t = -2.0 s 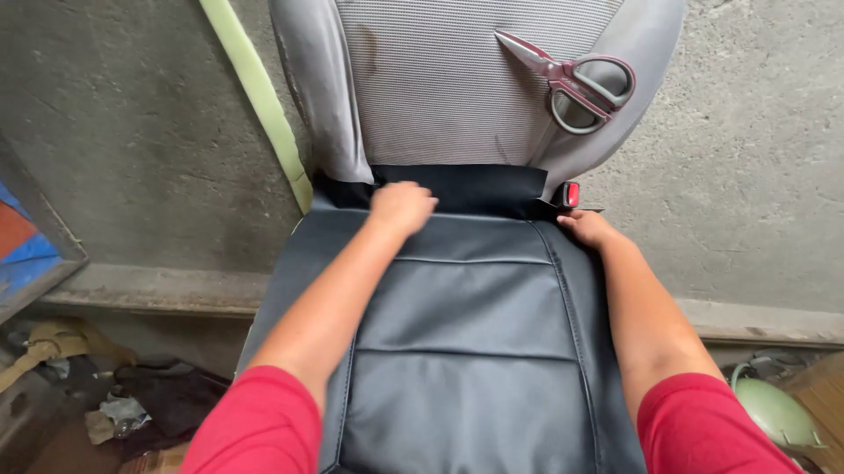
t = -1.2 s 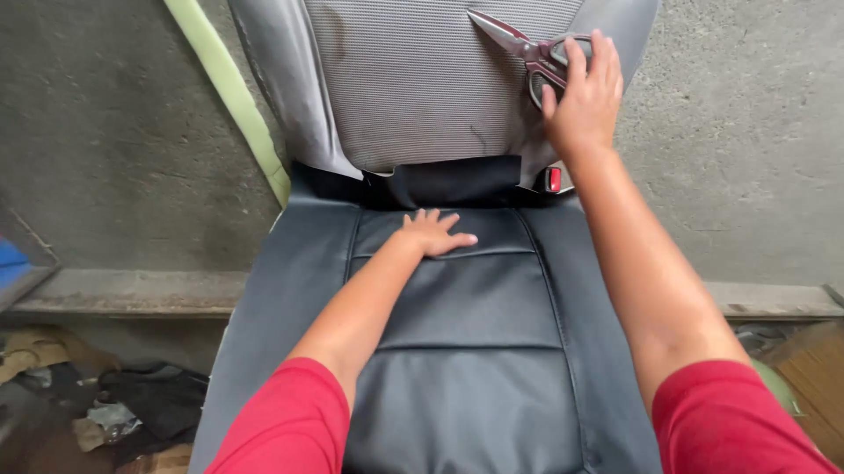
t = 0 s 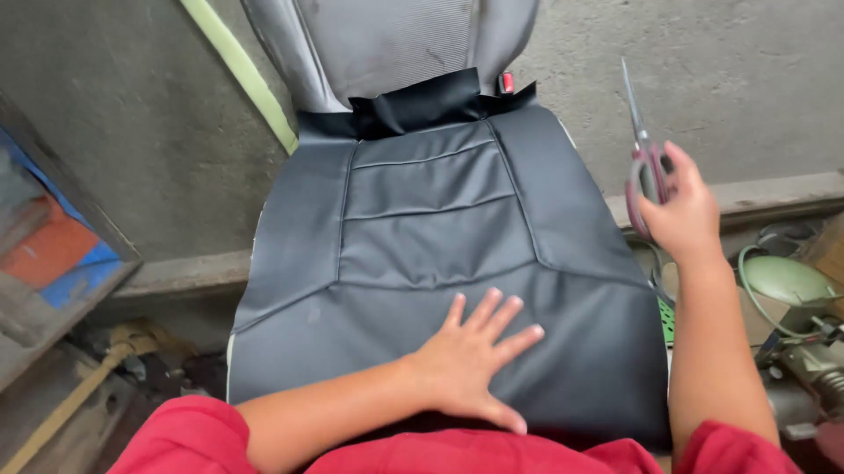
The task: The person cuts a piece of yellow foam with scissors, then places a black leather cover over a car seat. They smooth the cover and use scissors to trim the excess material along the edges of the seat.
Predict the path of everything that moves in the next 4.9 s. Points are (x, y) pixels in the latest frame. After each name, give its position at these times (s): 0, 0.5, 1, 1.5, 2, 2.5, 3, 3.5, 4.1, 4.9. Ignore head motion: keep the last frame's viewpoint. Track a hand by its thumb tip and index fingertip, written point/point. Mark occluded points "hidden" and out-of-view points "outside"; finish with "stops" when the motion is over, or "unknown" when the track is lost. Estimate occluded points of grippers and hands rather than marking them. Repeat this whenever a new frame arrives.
scissors with maroon handles: (645, 155) (687, 366) (650, 315) (580, 300) (606, 275) (570, 281) (504, 324) (474, 330) (545, 315) (603, 285)
black leather seat cover: (442, 257) (479, 315) outside (489, 452) (458, 410) (468, 374) (470, 406) (447, 432) (460, 418) (435, 384)
left hand: (520, 424)/(537, 327) (538, 461)/(573, 442) (536, 439)/(563, 405) (521, 441)/(562, 432) (481, 429)/(499, 424) (479, 446)/(519, 431) (492, 436)/(517, 410) (529, 433)/(560, 417) (490, 432)/(531, 425) (299, 382)/(282, 341)
right hand: (641, 201)/(665, 148) (644, 406)/(686, 389) outside (598, 433)/(621, 414) (585, 391)/(625, 385) (566, 370)/(587, 360) (520, 398)/(508, 387) (496, 460)/(496, 416) (533, 447)/(574, 459) (544, 401)/(584, 390)

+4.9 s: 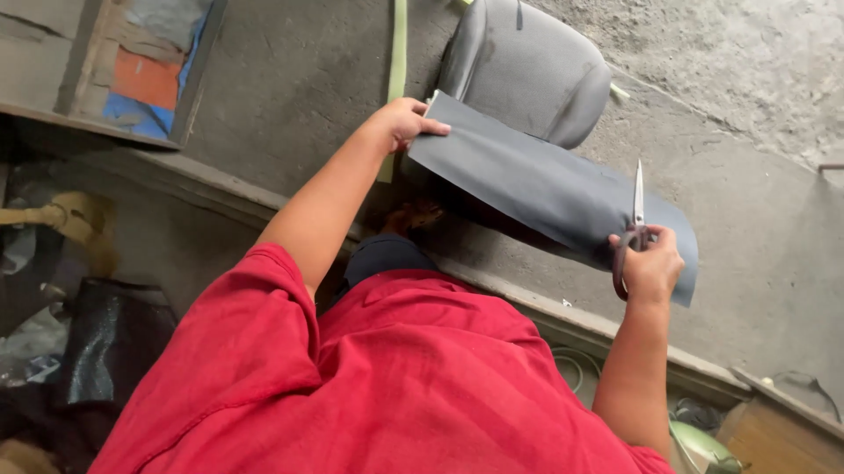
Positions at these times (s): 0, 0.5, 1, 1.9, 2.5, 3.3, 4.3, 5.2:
scissors with maroon handles: (636, 233) (638, 240) (619, 224) (590, 273) (580, 255) (598, 273) (661, 207) (678, 266)
black leather seat cover: (541, 191) (547, 196) (561, 188) (602, 200) (615, 202) (614, 190) (624, 132) (636, 159)
left hand: (453, 132)/(442, 117) (429, 144)/(429, 119) (605, 200)/(613, 201) (607, 241)/(637, 232) (625, 247)/(653, 241) (621, 249)/(651, 243) (649, 175)/(661, 166) (666, 232)/(681, 225)
right hand: (614, 239)/(646, 234) (612, 245)/(639, 239) (610, 229)/(627, 226) (601, 249)/(584, 263) (590, 232)/(574, 244) (606, 257)/(588, 262) (661, 193)/(660, 214) (676, 258)/(652, 283)

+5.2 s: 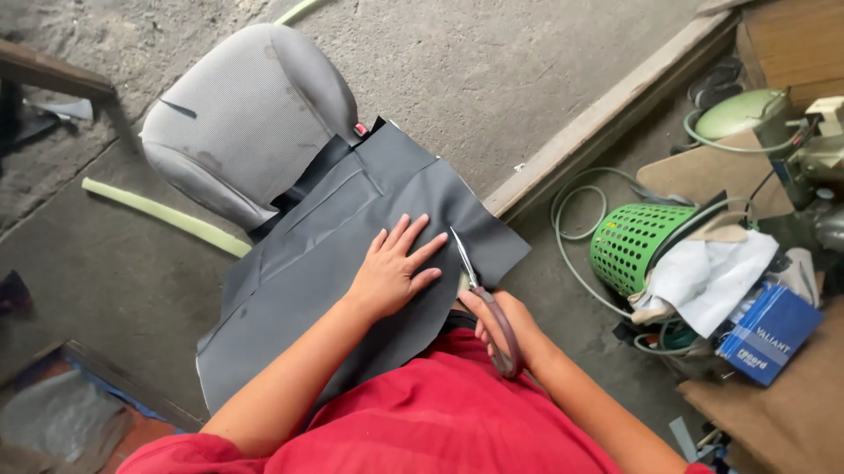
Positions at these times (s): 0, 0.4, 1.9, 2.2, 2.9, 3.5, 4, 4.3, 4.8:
scissors with maroon handles: (476, 290) (474, 259) (457, 223) (456, 221) (446, 198) (448, 194) (465, 203) (461, 200) (446, 187)
black leather seat cover: (350, 263) (341, 252) (328, 234) (316, 241) (318, 236) (319, 233) (328, 231) (335, 222) (332, 223)
left hand: (439, 271)/(446, 236) (442, 271)/(448, 237) (433, 215)/(422, 184) (432, 214)/(421, 183) unknown
right hand: (465, 294)/(475, 332) (451, 254)/(470, 289) (424, 218)/(457, 237) (422, 213)/(459, 233) (411, 191)/(449, 208) (417, 190)/(454, 203) (445, 199)/(473, 223) (438, 200)/(462, 220) (419, 187)/(456, 201)

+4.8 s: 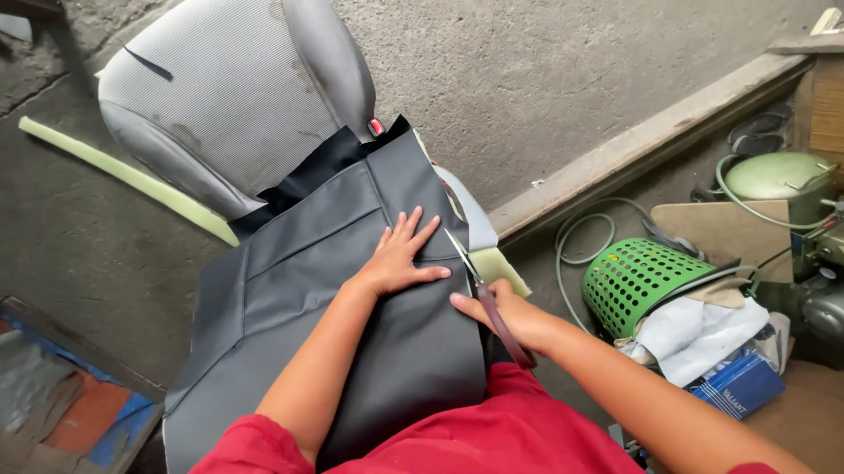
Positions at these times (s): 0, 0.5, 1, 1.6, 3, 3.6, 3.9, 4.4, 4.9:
scissors with maroon handles: (481, 288) (466, 264) (450, 235) (454, 234) (427, 181) (419, 177) (397, 176) (419, 159) (417, 153)
black leather seat cover: (336, 296) (331, 300) (334, 287) (352, 260) (320, 253) (332, 259) (336, 256) (332, 245) (325, 253)
left hand: (451, 276)/(438, 219) (449, 275)/(437, 220) (449, 277)/(438, 219) (424, 223)/(410, 193) (427, 216)/(411, 167) (396, 177)/(392, 154) (392, 171)/(389, 170) (414, 164)/(405, 146) (410, 161)/(404, 146)
right hand: (453, 296)/(487, 296) (432, 256)/(470, 267) (422, 221)/(460, 235) (435, 232)/(464, 242) (400, 176)/(443, 186) (398, 168)/(435, 170) (389, 193)/(412, 183) (390, 150)/(437, 166) (383, 143)/(429, 159)

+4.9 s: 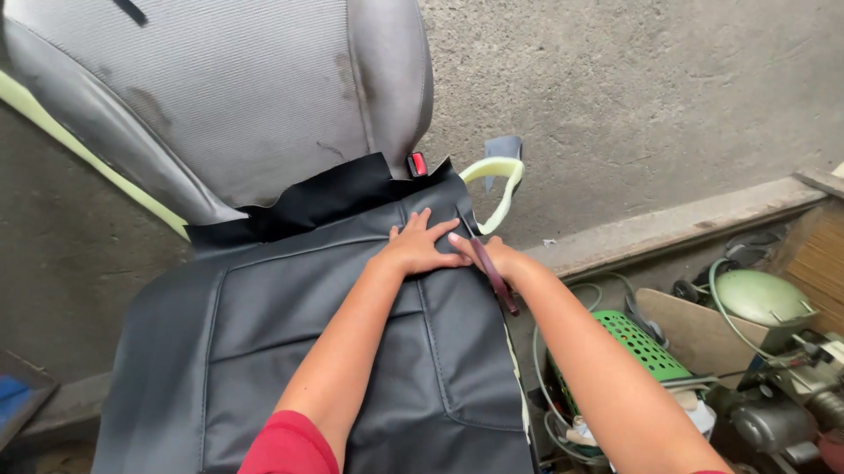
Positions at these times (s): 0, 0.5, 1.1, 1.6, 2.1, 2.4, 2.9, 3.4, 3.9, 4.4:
scissors with maroon handles: (480, 250) (481, 248) (487, 190) (495, 219) (485, 251) (481, 232) (483, 228) (470, 212) (465, 214) (512, 245)
black leather seat cover: (330, 349) (333, 350) (334, 333) (337, 330) (332, 331) (326, 336) (329, 335) (332, 333) (331, 337) (363, 354)
left hand: (470, 261)/(458, 223) (473, 266)/(457, 225) (467, 242)/(440, 211) (456, 224)/(441, 213) (474, 227)/(448, 203) (463, 230)/(446, 205) (471, 228)/(449, 206) (470, 227)/(448, 207) (470, 226)/(445, 205) (482, 307)/(467, 280)
right hand: (446, 234)/(487, 252) (439, 226)/(467, 246) (479, 207)/(501, 202) (470, 213)/(490, 229) (461, 237)/(485, 257) (446, 205)/(463, 234) (448, 191)/(455, 212) (438, 183)/(449, 213) (433, 197)/(447, 217) (491, 237)/(493, 248)

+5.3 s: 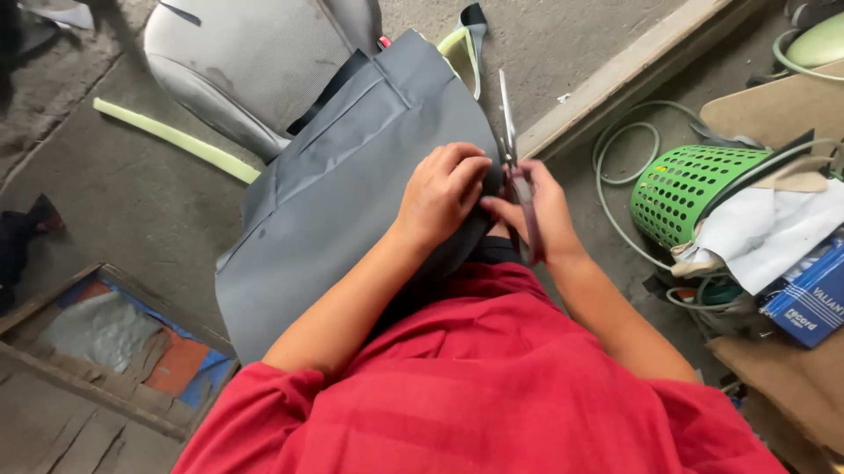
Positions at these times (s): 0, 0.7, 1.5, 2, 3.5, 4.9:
scissors with maroon handles: (514, 171) (512, 185) (517, 185) (542, 217) (510, 256) (490, 256)
black leather seat cover: (356, 198) (364, 275) (370, 282) (401, 261) (402, 225) (386, 183)
left hand: (480, 176)/(485, 164) (406, 318)/(416, 298) (456, 266)/(438, 257) (452, 271)/(465, 242) (485, 215)/(485, 203) (492, 205)/(498, 162)
right hand: (482, 202)/(506, 171) (483, 212)/(509, 175) (485, 208)/(510, 174) (517, 228)/(542, 207) (494, 263)/(502, 251) (471, 266)/(490, 249)

